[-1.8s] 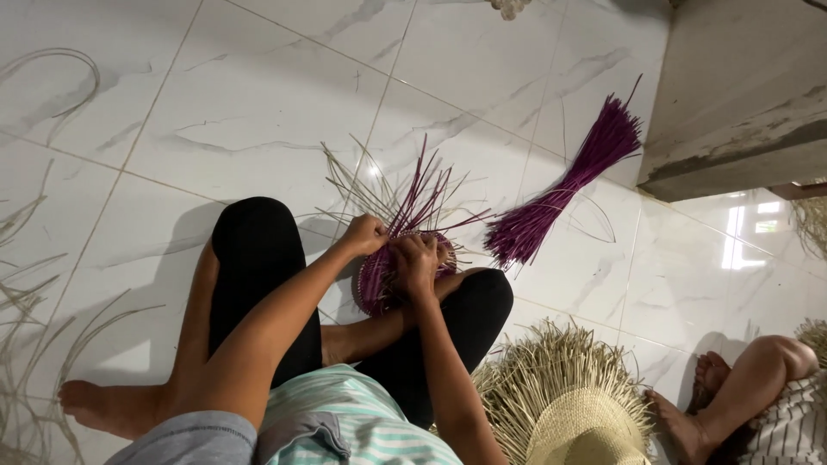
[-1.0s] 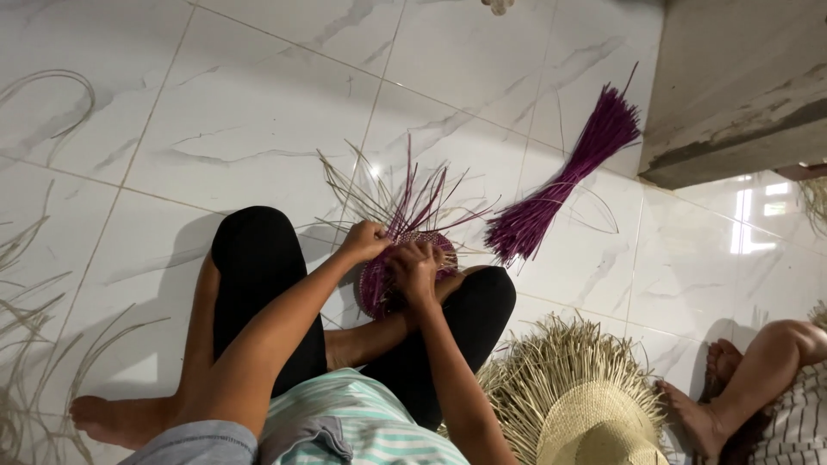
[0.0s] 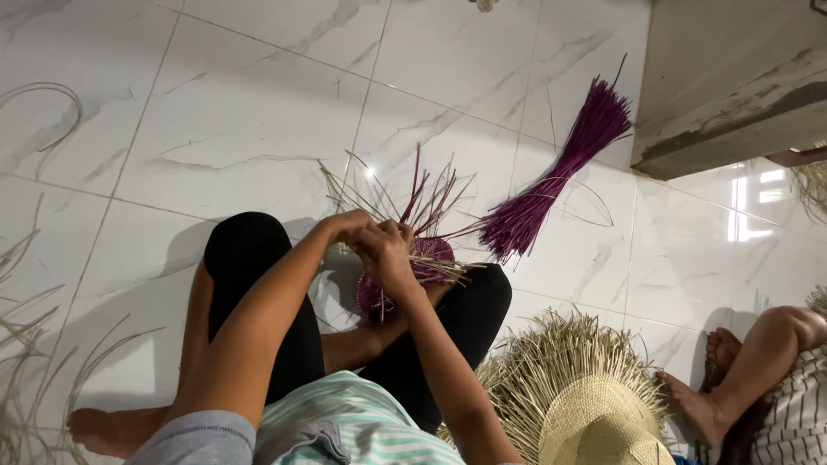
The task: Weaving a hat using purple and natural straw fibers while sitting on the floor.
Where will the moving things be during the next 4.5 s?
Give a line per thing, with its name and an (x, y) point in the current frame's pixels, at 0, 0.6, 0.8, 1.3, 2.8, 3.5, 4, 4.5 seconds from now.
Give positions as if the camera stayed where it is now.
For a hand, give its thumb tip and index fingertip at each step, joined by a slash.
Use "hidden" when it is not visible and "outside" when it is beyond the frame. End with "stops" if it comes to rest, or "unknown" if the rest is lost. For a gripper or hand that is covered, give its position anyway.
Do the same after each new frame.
right hand: (350, 248)/(353, 246) (383, 228)/(388, 228) (383, 226)/(389, 226) (378, 239)/(385, 239) (419, 246)/(423, 245) (378, 227)/(388, 234) (381, 239)/(386, 241) (432, 233)/(436, 213)

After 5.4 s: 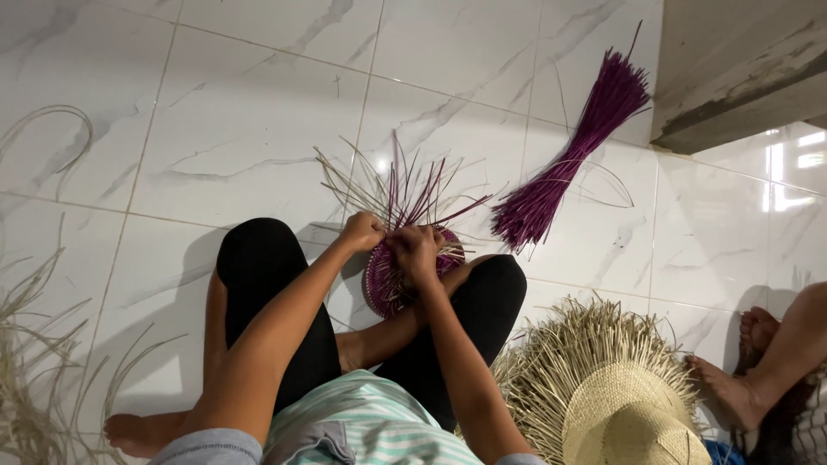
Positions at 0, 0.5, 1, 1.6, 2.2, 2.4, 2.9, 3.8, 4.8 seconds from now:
partly woven purple and natural straw hat: (411, 265) (411, 264) (414, 264) (416, 257) (421, 260) (419, 263) (424, 260) (418, 256) (436, 262)
left hand: (381, 234)/(383, 235) (385, 233)/(385, 231) (387, 235)/(387, 234) (390, 231)/(388, 229) (389, 239)/(388, 237) (391, 240)/(392, 236) (395, 236)/(390, 241) (401, 240)/(395, 244) (407, 269)/(403, 268)
right hand: (389, 243)/(392, 239) (388, 231)/(400, 231) (397, 247)/(391, 241) (395, 236)/(404, 233) (407, 223)/(410, 227) (397, 238)/(402, 234) (397, 262)/(406, 258) (467, 235)/(467, 235) (427, 271)/(428, 272)

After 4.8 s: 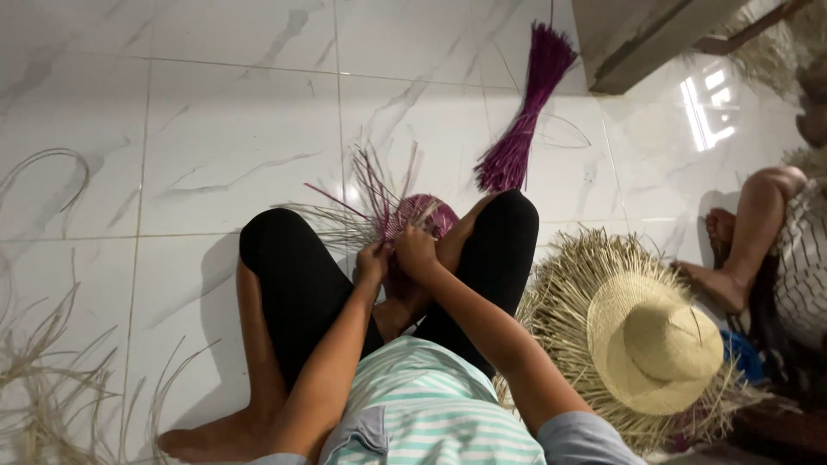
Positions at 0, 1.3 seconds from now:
partly woven purple and natural straw hat: (415, 232) (388, 243)
left hand: (388, 245)/(384, 244) (360, 251)/(355, 250)
right hand: (407, 241)/(408, 242) (365, 245)/(362, 242)

